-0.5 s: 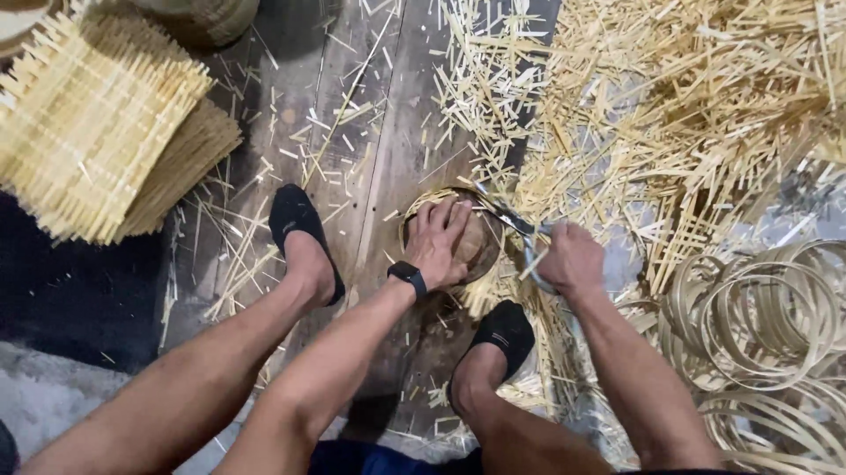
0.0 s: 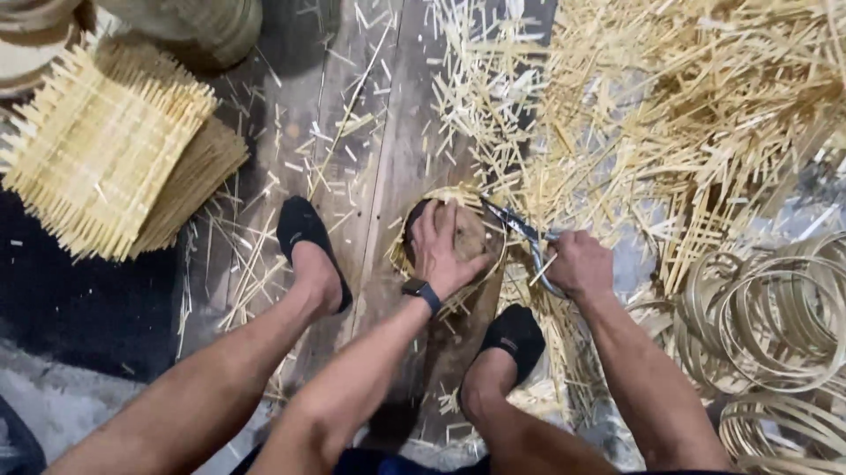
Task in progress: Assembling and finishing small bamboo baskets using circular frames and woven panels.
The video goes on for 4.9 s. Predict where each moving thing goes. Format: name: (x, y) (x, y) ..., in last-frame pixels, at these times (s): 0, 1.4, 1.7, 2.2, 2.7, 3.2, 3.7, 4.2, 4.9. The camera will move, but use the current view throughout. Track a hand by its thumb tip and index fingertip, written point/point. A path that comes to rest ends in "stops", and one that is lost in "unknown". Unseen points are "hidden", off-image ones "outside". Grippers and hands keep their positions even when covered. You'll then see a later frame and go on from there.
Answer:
metal scissors: (527, 235) (529, 230) (528, 228) (530, 226) (551, 227) (536, 232) (527, 237) (616, 220) (605, 221)
round dark wooden mold: (459, 236) (458, 241) (461, 235) (453, 237) (457, 235) (459, 244) (462, 251) (459, 255) (470, 257)
small round bamboo basket: (452, 241) (453, 240) (457, 233) (449, 236) (453, 234) (454, 245) (457, 251) (458, 255) (467, 257)
left hand: (484, 259)/(463, 200) (464, 284)/(490, 228) (481, 271)/(477, 210) (463, 278)/(483, 217) (460, 278)/(481, 220) (472, 279)/(476, 212) (459, 289)/(488, 234) (467, 204)/(459, 197) (426, 229)/(423, 230)
right hand: (546, 248)/(567, 242) (538, 240)/(562, 223) (536, 237)/(562, 227) (542, 234)/(566, 226) (553, 243)/(579, 236) (543, 251)/(573, 241) (537, 248)/(564, 234) (571, 261)/(594, 262) (512, 280)/(511, 286)

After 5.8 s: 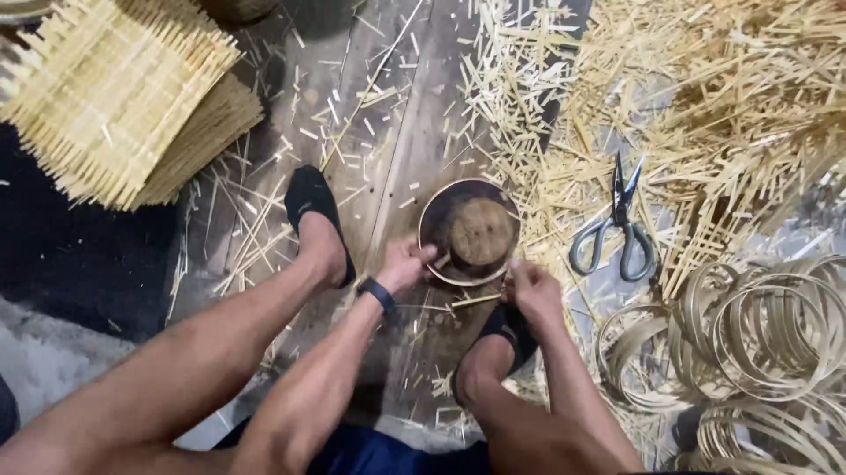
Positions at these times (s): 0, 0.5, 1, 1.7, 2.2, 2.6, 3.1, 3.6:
round dark wooden mold: (472, 232) (482, 229) (541, 253) (452, 233) (445, 232) (451, 230) (451, 230) hidden
small round bamboo basket: (468, 232) (481, 213) (452, 100) hidden hidden hidden hidden hidden
square woven bamboo panel: (119, 95) (119, 95) (119, 95) (119, 95) (60, 100) (105, 109) (123, 52) (470, 214)
left hand: (430, 242)/(434, 234) (460, 199)/(455, 207) (405, 141)/(407, 139) (237, 120)/(234, 109) (115, 102)/(112, 95) (211, 189)/(149, 129) (146, 111)/(148, 79) (417, 247)/(437, 231)
right hand: (507, 259)/(512, 262) (461, 260)/(501, 238) (543, 269)/(566, 245) (484, 261)/(479, 256) (491, 257)/(484, 263) (500, 259)/(488, 265) (524, 247)/(512, 250) (555, 232)/(526, 247)

